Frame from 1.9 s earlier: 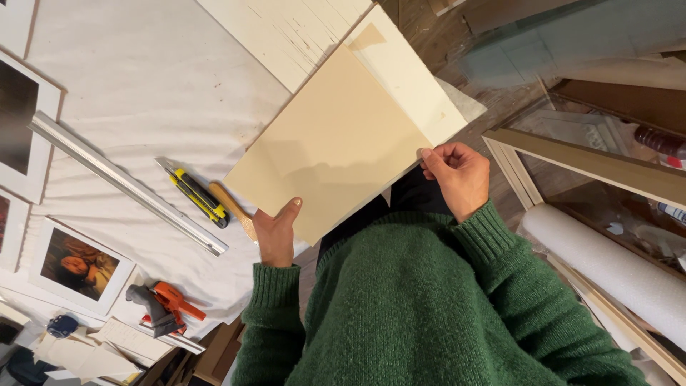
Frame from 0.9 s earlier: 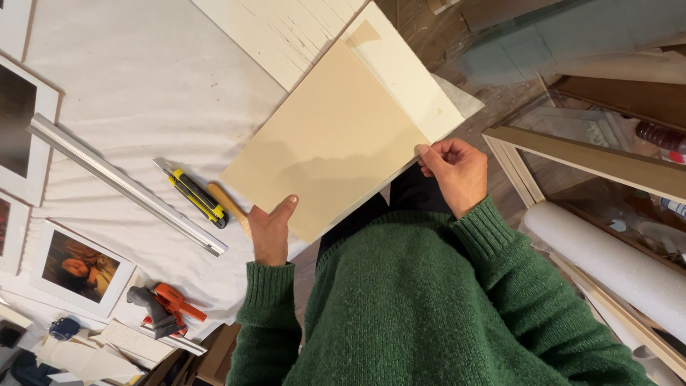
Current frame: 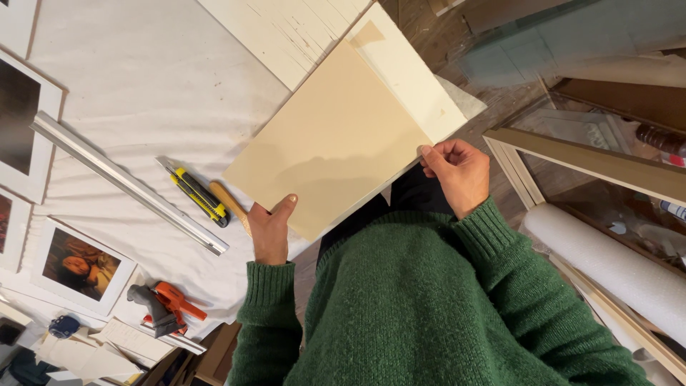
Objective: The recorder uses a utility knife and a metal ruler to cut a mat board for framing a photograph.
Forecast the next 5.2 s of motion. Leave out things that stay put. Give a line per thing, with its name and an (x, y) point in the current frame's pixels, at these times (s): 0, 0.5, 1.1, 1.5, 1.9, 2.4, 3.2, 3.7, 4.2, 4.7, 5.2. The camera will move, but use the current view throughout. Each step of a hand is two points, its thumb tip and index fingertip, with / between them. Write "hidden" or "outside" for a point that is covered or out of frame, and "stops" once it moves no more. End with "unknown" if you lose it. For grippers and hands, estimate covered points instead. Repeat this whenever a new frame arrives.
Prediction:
long metal ruler: (130, 183) (130, 183) (130, 183) (130, 183) (127, 191) (134, 185) (230, 104) (314, 83) (342, 71) (342, 66) (340, 107)
left hand: (293, 197)/(288, 189) (287, 199)/(284, 192) (281, 205)/(280, 200) (203, 233)/(191, 232) (199, 231)/(176, 234) (191, 214)/(174, 227) (329, 175)/(317, 156) (227, 185)/(212, 179) (219, 240)/(213, 244) (214, 250)/(210, 260) (263, 168)/(226, 149)
right hand: (426, 149)/(429, 156) (424, 149)/(428, 156) (424, 149)/(428, 156) (427, 149)/(430, 155) (426, 148)/(430, 155) (440, 156)/(439, 163) (357, 229)/(358, 207) (404, 189)/(405, 198) (427, 166)/(418, 163) (427, 161)/(424, 170) (441, 157)/(448, 154)

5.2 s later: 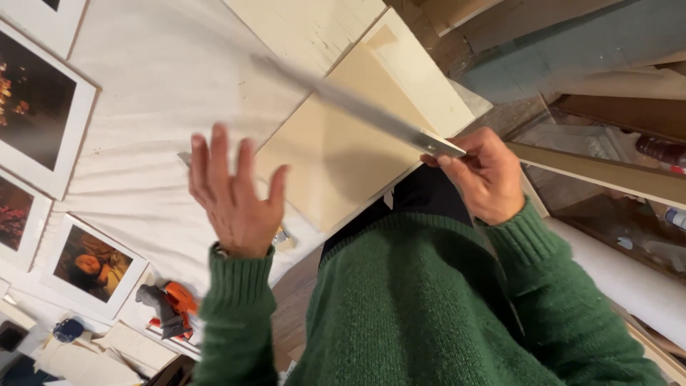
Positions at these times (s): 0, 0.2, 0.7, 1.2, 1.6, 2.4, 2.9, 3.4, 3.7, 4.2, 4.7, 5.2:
long metal ruler: (354, 105) (318, 173) (302, 138) (362, 81) (365, 69) (363, 74) stops
orange spring clamp: (164, 327) (164, 327) (164, 327) (164, 327) (164, 327) (164, 327) (164, 327) (166, 339) (160, 339) (382, 226) (510, 214) (506, 172)
left hand: (279, 166)/(245, 145) (305, 165)/(310, 152) (310, 143)/(313, 124) (368, 153)/(367, 125) (375, 150)/(374, 109) (198, 289)/(187, 292) (211, 295)/(202, 303) (186, 322)/(168, 336) (158, 325)/(163, 352) (327, 227)/(333, 215) (434, 225)/(457, 218) (395, 146)/(398, 121)
right hand: (449, 156)/(457, 152) (482, 163)/(485, 155) (420, 221)/(406, 216) (441, 179)/(427, 176) (438, 163)/(437, 181) (424, 191)/(435, 203) (414, 197)/(427, 205) (415, 206)/(425, 211) (416, 217)/(426, 219) (395, 252)/(397, 205) (436, 271)/(419, 225) (445, 191)/(440, 179)

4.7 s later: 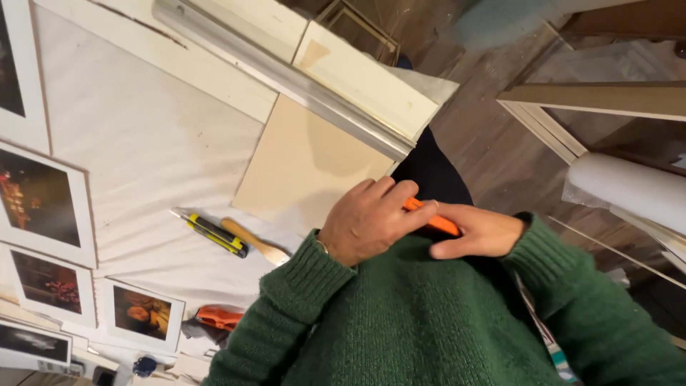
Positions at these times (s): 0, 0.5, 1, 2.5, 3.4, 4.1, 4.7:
orange spring clamp: (431, 217) (457, 150) (450, 136) (452, 136) (445, 149) (421, 156) (406, 152)
left hand: (410, 216)/(430, 204) (353, 144)/(346, 118) (350, 117)/(335, 101) stops
right hand: (433, 257)/(409, 211) (430, 168)/(425, 155) (412, 146)/(430, 128) (424, 142)/(430, 131) (434, 156)/(428, 153) (428, 169)/(442, 156) (416, 166)/(428, 154)

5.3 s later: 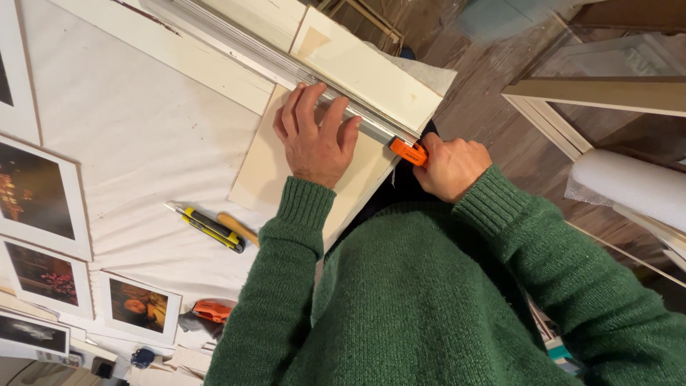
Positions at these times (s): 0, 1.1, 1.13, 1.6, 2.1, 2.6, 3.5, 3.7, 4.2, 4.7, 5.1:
left hand: (358, 116)/(343, 99) (357, 116)/(343, 99) (357, 116)/(343, 99) (357, 116)/(340, 98) (336, 104)/(311, 81) (338, 104)/(311, 80) (223, 252)/(210, 254) (227, 247)/(217, 248) (231, 234)/(220, 242) (225, 235)/(213, 242) (222, 235)/(208, 243)
right hand: (419, 166)/(433, 153) (415, 167)/(426, 151) (415, 167)/(426, 151) (415, 167)/(426, 153) (416, 169)/(428, 154) (415, 170)/(426, 152) (410, 163)/(429, 126) (392, 184)/(403, 173) (385, 232)/(393, 220) (401, 219)/(413, 207) (402, 217)/(415, 207)

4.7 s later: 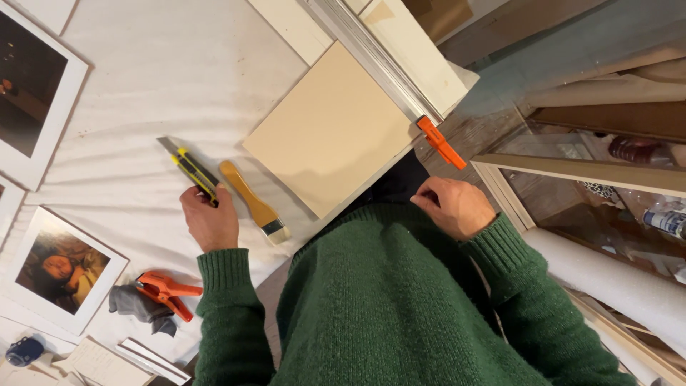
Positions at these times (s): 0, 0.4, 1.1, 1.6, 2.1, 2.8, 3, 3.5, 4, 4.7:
yellow and black utility knife: (194, 173) (187, 173) (434, 147) (496, 153) (354, 155) (392, 130) (391, 132) (352, 158) (211, 80) (448, 149)
orange spring clamp: (441, 143) (441, 143) (441, 143) (441, 143) (441, 143) (431, 162) (458, 165) (376, 141) (204, 59) (198, 86)
left hand: (221, 185)/(203, 190) (218, 184)/(197, 190) (415, 184)/(406, 156) (424, 143)/(417, 103) (391, 138)/(381, 136) (393, 127)/(411, 93) (392, 126)/(409, 94) (392, 154)/(377, 120) (236, 86)/(211, 60) (444, 141)/(419, 88)
right hand: (415, 200)/(425, 194) (415, 199)/(426, 195) (434, 151)/(422, 140) (487, 155)/(491, 157) (428, 167)/(431, 158) (438, 176)/(442, 166) (458, 183)/(465, 168) (373, 177)/(378, 124) (358, 191)/(358, 166) (445, 164)/(451, 134)

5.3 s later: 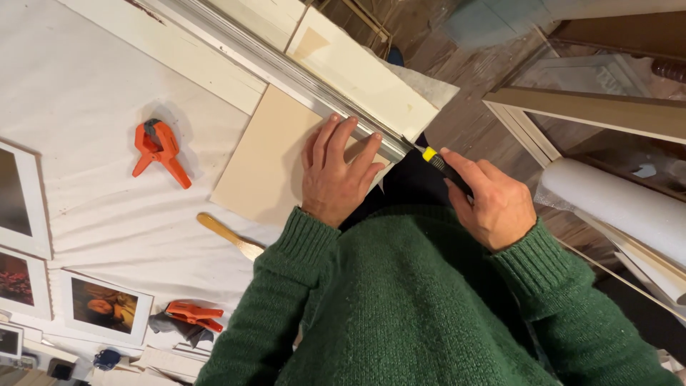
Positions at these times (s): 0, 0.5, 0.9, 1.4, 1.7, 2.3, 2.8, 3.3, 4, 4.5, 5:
yellow and black utility knife: (443, 166) (440, 162) (440, 162) (361, 112) (343, 106) (342, 101) (338, 101) (418, 150) (425, 166) (426, 144) (345, 108)
left hand: (381, 165)/(376, 136) (382, 161)/(385, 136) (381, 162)/(384, 136) (368, 145)/(351, 121) (363, 143)/(335, 113) (366, 144)/(335, 112) (366, 144)/(335, 114) (366, 144)/(336, 118) (369, 142)/(329, 118) (378, 144)/(316, 106) (377, 133)/(299, 101)
right hand: (450, 185)/(446, 151) (449, 183)/(444, 147) (449, 179)/(442, 147) (376, 134)/(368, 99) (357, 126)/(346, 89) (361, 120)/(348, 83) (357, 121)/(344, 83) (427, 167)/(425, 138) (442, 186)/(428, 152) (434, 165)/(426, 134) (361, 125)/(347, 94)

